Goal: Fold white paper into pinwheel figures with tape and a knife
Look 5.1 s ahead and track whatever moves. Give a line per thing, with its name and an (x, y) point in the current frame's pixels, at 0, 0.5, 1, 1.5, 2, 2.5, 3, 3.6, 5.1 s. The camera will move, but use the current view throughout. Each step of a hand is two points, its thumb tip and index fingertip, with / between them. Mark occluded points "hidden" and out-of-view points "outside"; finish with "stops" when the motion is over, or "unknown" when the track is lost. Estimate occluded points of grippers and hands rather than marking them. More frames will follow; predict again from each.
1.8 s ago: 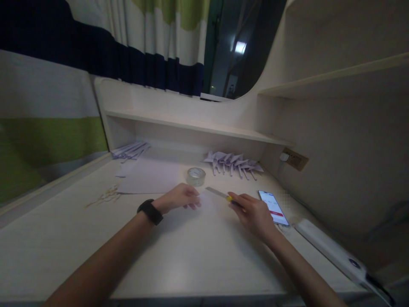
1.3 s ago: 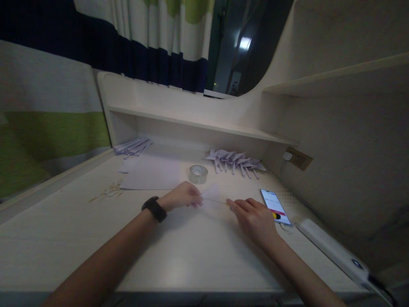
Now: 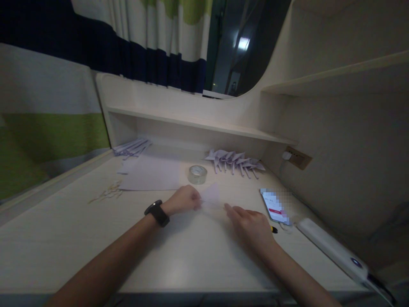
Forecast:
yellow utility knife: (251, 221) (246, 214) (235, 201) (239, 192) (237, 193) stops
square sheet of white paper: (210, 200) (209, 199) (209, 199) (206, 197) (204, 197) (205, 197) (201, 198) (201, 199) (212, 202)
left hand: (200, 202)/(200, 208) (201, 206)/(199, 212) (202, 199)/(199, 204) (198, 191)/(198, 191) (189, 192)/(191, 191) (191, 193)/(193, 198) (194, 194)/(195, 198) (194, 195)/(194, 198) (211, 212)/(204, 213)
right hand: (237, 218)/(226, 206) (234, 214)/(226, 208) (237, 206)/(234, 196) (238, 189)/(241, 188) (236, 190)/(239, 191) (226, 188)/(230, 187) (208, 194)/(215, 182) (206, 198)/(213, 183) (219, 188)/(222, 184)

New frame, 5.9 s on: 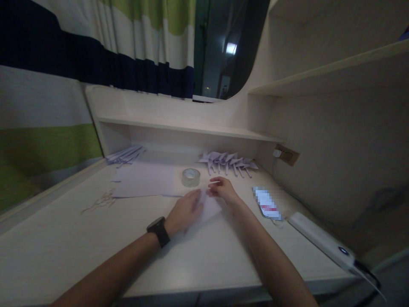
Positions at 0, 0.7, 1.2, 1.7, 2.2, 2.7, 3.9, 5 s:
square sheet of white paper: (206, 203) (194, 194) (191, 197) (198, 210) (198, 202) (191, 210) (195, 212) (194, 188)
left hand: (203, 204)/(204, 194) (187, 184)/(189, 183) (192, 188)/(199, 186) (195, 198)/(194, 202) (192, 192)/(192, 198) (187, 184)/(186, 190) (187, 202)/(185, 207) unknown
right hand: (211, 187)/(210, 181) (204, 192)/(204, 186) (205, 182)/(205, 186) (204, 184)/(206, 190) (202, 188)/(202, 189) (196, 200)/(196, 203) (207, 198)/(207, 198) (208, 185)/(208, 185)

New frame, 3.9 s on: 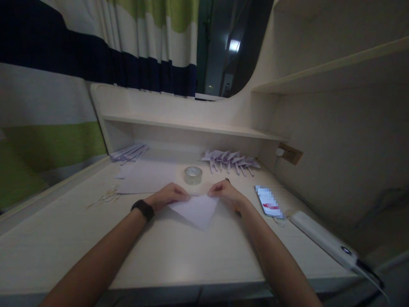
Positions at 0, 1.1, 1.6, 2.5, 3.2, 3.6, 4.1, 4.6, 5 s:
square sheet of white paper: (197, 209) (196, 186) (185, 181) (191, 180) (192, 180) (194, 181) (194, 181) (198, 179) (203, 182)
right hand: (209, 195)/(209, 196) (210, 182)/(210, 183) (209, 183)/(210, 178) (195, 194)/(197, 183) (195, 194)/(197, 184) (195, 193)/(198, 182) (195, 192)/(196, 181) (199, 187)/(199, 178) (214, 177)/(215, 177)

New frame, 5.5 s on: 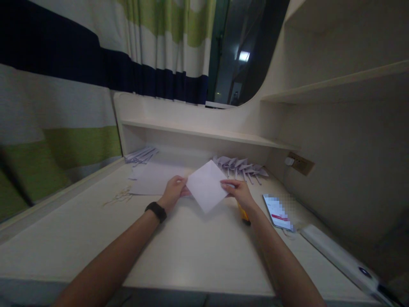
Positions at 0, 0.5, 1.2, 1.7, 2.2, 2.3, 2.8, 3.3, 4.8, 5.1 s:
square sheet of white paper: (208, 186) (213, 193) (210, 192) (204, 187) (203, 184) (202, 182) (211, 189) (211, 189) (207, 194) (209, 192)
left hand: (189, 178)/(185, 182) (195, 188)/(195, 188) (195, 186)/(196, 182) (199, 189)/(197, 189) (197, 183)/(197, 189) (198, 184)/(197, 191) (205, 191)/(202, 199) unknown
right hand: (223, 186)/(221, 181) (229, 194)/(225, 190) (228, 197)/(225, 188) (221, 197)/(216, 188) (220, 201)/(212, 191) (218, 201)/(213, 189) (217, 199)/(218, 181) (221, 197)/(217, 192) (221, 204)/(211, 188) (220, 196)/(216, 192)

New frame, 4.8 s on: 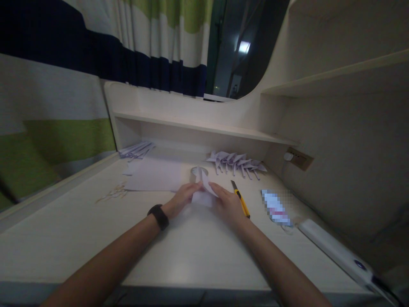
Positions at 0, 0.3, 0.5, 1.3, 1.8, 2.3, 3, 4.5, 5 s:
square sheet of white paper: (205, 189) (208, 188) (214, 187) (209, 185) (207, 187) (215, 191) (217, 191) (211, 207) (200, 195)
right hand: (219, 200)/(209, 184) (219, 192)/(214, 187) (219, 189)/(221, 190) (223, 200)/(212, 182) (207, 198)/(220, 174) (213, 192)/(217, 183) (213, 193)/(215, 186) (220, 183)/(223, 187) (204, 170)/(206, 170)

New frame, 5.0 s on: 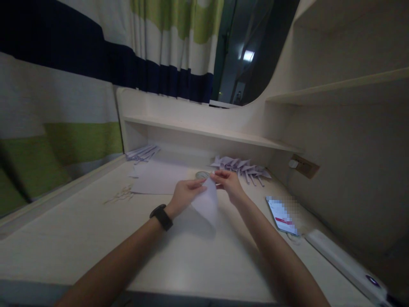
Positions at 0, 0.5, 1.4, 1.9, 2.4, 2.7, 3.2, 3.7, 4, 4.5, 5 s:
square sheet of white paper: (206, 200) (205, 198) (201, 201) (203, 203) (203, 204) (203, 204) (202, 207) stops
right hand: (211, 175)/(212, 176) (210, 171)/(210, 171) (205, 174)/(206, 173) (206, 174)/(208, 173) (207, 173)/(208, 174) (208, 173)/(210, 174) (207, 174)/(209, 176) (205, 177)/(207, 180) (205, 177)/(206, 180) (201, 181)/(205, 187) (205, 177)/(207, 179)

